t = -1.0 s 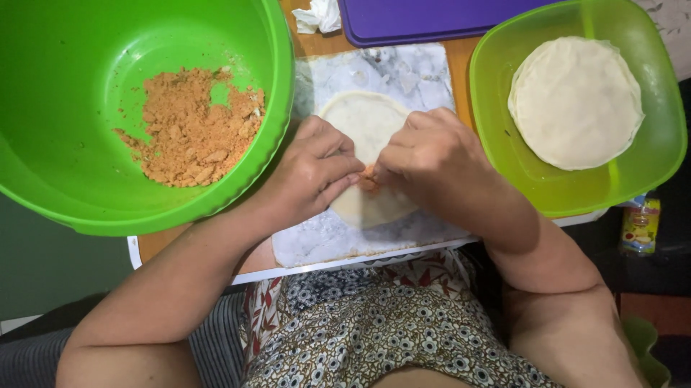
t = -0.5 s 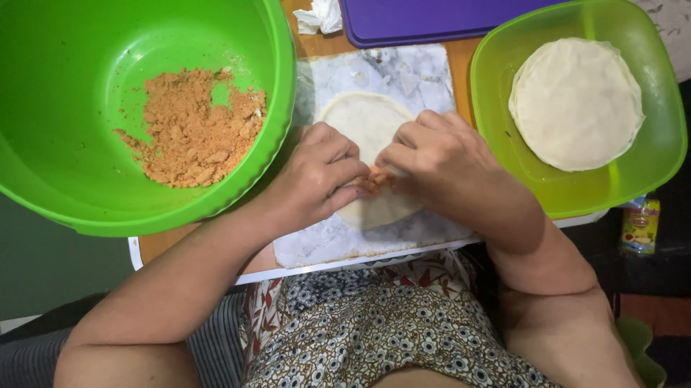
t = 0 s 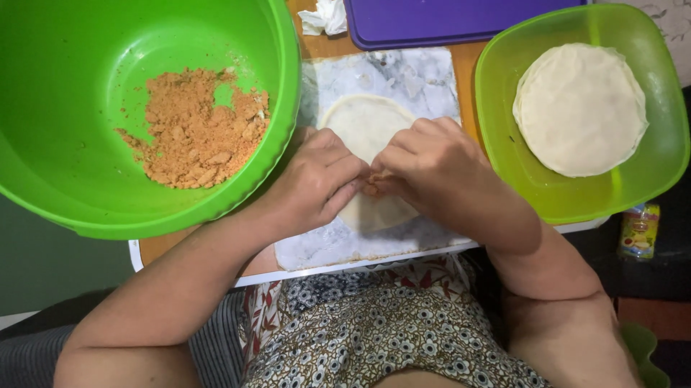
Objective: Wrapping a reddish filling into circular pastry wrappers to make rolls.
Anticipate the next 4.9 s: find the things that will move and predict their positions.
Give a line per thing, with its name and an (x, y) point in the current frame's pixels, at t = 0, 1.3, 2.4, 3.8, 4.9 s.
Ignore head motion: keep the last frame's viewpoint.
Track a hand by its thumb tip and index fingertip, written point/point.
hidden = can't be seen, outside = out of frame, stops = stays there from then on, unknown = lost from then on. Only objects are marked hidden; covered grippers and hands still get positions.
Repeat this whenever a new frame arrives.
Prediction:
round pastry wrapper: (371, 161) (371, 161) (371, 160) (370, 151) (392, 148)
left hand: (358, 189)/(362, 177) (359, 197)/(352, 187) (363, 223)/(351, 199) (355, 173)/(361, 167) (425, 235)/(420, 197)
right hand: (379, 186)/(383, 173) (383, 184)/(399, 183) (390, 231)/(390, 226) (387, 167)/(380, 161) (440, 191)/(444, 187)

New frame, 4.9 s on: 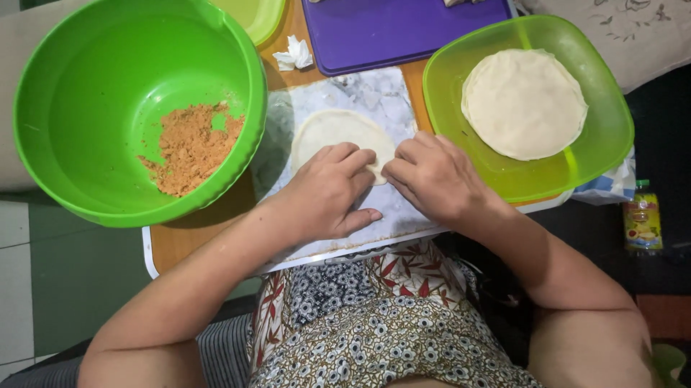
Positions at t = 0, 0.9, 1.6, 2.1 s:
left hand: (376, 217)/(368, 184) (363, 128)/(373, 127) (364, 143)/(363, 120) (356, 143)/(355, 118)
right hand: (388, 180)/(390, 177) (372, 181)/(367, 172) (363, 198)/(356, 184) (355, 203)/(336, 187)

